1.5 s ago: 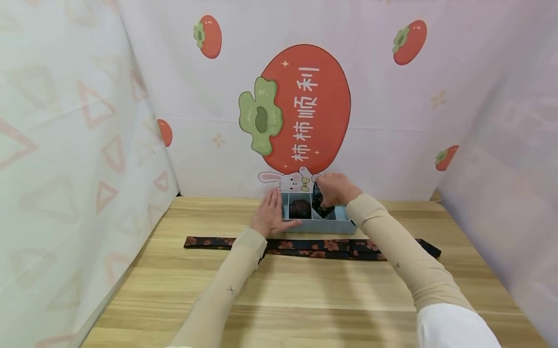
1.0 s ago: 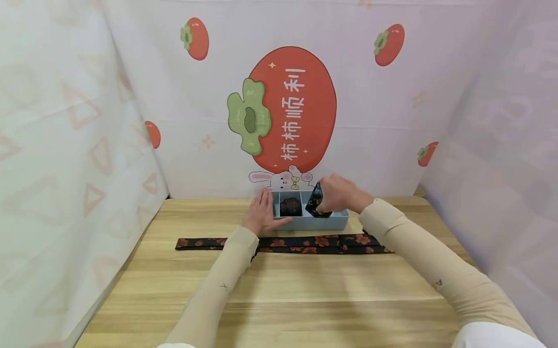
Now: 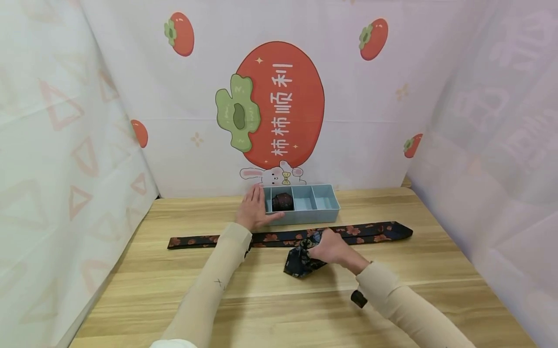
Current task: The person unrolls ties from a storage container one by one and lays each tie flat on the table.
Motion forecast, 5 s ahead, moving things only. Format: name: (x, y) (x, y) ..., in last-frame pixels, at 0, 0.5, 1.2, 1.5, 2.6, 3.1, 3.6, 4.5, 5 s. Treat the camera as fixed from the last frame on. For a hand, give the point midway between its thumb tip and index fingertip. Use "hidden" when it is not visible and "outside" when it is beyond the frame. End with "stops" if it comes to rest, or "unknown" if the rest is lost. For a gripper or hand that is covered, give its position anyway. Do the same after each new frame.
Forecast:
navy tie with blue and yellow pattern: (304, 257) (293, 266) (301, 265) (301, 265) (305, 266) (309, 265) (313, 265) (302, 268) (302, 268)
left hand: (272, 201) (272, 202) (269, 201) (279, 235) (297, 270) (297, 272) (296, 273) (286, 274) (280, 275)
right hand: (316, 255) (301, 267) (322, 261) (322, 250) (307, 260) (322, 258) (337, 259) (311, 259) (324, 260)

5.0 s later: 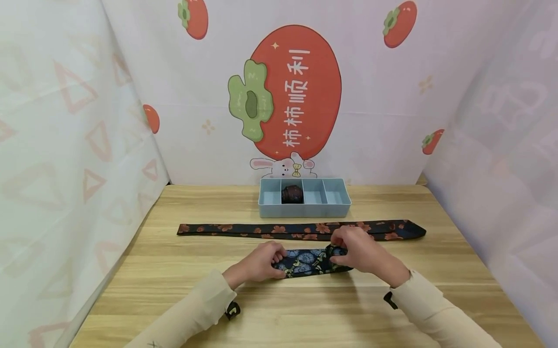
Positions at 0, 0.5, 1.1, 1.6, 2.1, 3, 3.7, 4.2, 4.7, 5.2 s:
left hand: (287, 268) (287, 267) (284, 267) (278, 268) (277, 268) (270, 268) (260, 269) (261, 269) (257, 269) (250, 270)
right hand: (332, 256) (347, 256) (327, 256) (340, 258) (359, 257) (336, 256) (356, 256) (345, 254) (350, 257) (367, 257)

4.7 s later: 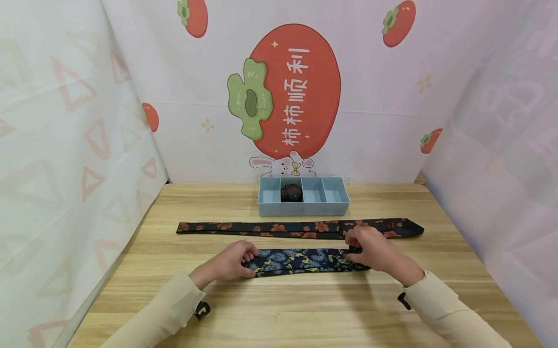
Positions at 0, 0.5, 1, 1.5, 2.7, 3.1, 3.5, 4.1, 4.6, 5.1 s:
left hand: (256, 267) (249, 268) (249, 268) (247, 267) (239, 269) (234, 268) (232, 269) (232, 269) (229, 269) (226, 270)
right hand: (349, 255) (365, 255) (358, 253) (358, 256) (357, 257) (370, 256) (379, 256) (369, 258) (384, 255) (388, 254)

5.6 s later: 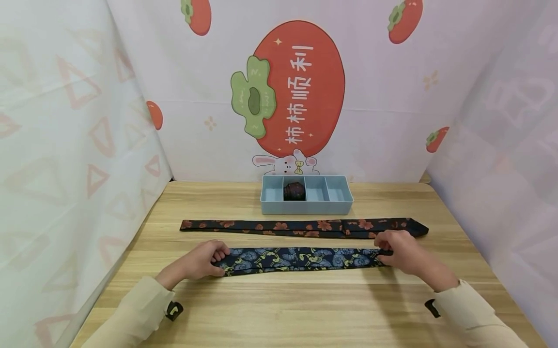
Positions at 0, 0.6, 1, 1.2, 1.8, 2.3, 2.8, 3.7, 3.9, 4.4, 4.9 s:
navy tie with blue and yellow pattern: (301, 259) (303, 259) (303, 258) (304, 258) (305, 258) (305, 258) (308, 258) (307, 257) (307, 258) (312, 257) (315, 256)
left hand: (227, 266) (221, 266) (220, 266) (220, 267) (213, 268) (213, 268) (212, 270) (207, 269) stops
right hand: (378, 256) (394, 257) (385, 255) (386, 255) (406, 252) (396, 251) (407, 250) (408, 249) (408, 250) (432, 247) (436, 247)

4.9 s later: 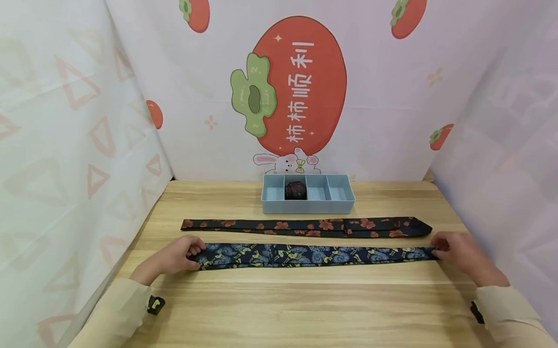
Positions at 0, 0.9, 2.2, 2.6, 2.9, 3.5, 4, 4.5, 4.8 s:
dark brown patterned tie: (296, 190) (296, 190) (296, 190) (294, 190) (291, 190) (290, 191) (291, 187) (292, 174) (301, 179)
left hand: (201, 261) (208, 238) (276, 188) unknown
right hand: (437, 252) (425, 224) (296, 186) (293, 192) (293, 194) (291, 194) (291, 189) (290, 177) (300, 179)

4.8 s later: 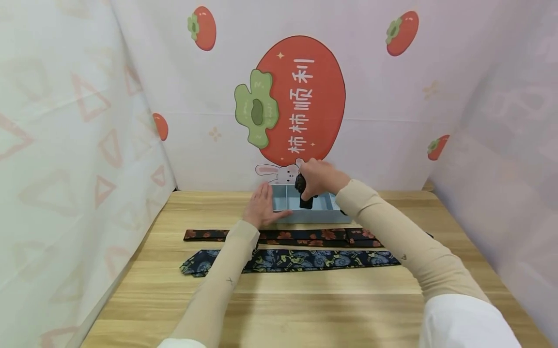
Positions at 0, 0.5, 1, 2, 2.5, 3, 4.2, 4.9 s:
dark brown patterned tie: (303, 189) (315, 215) (319, 259) (318, 288) (323, 287) (327, 290) (339, 289) (341, 289)
right hand: (302, 189) (316, 220) (326, 261) (319, 288) (326, 285) (329, 289) (339, 274) (343, 281)

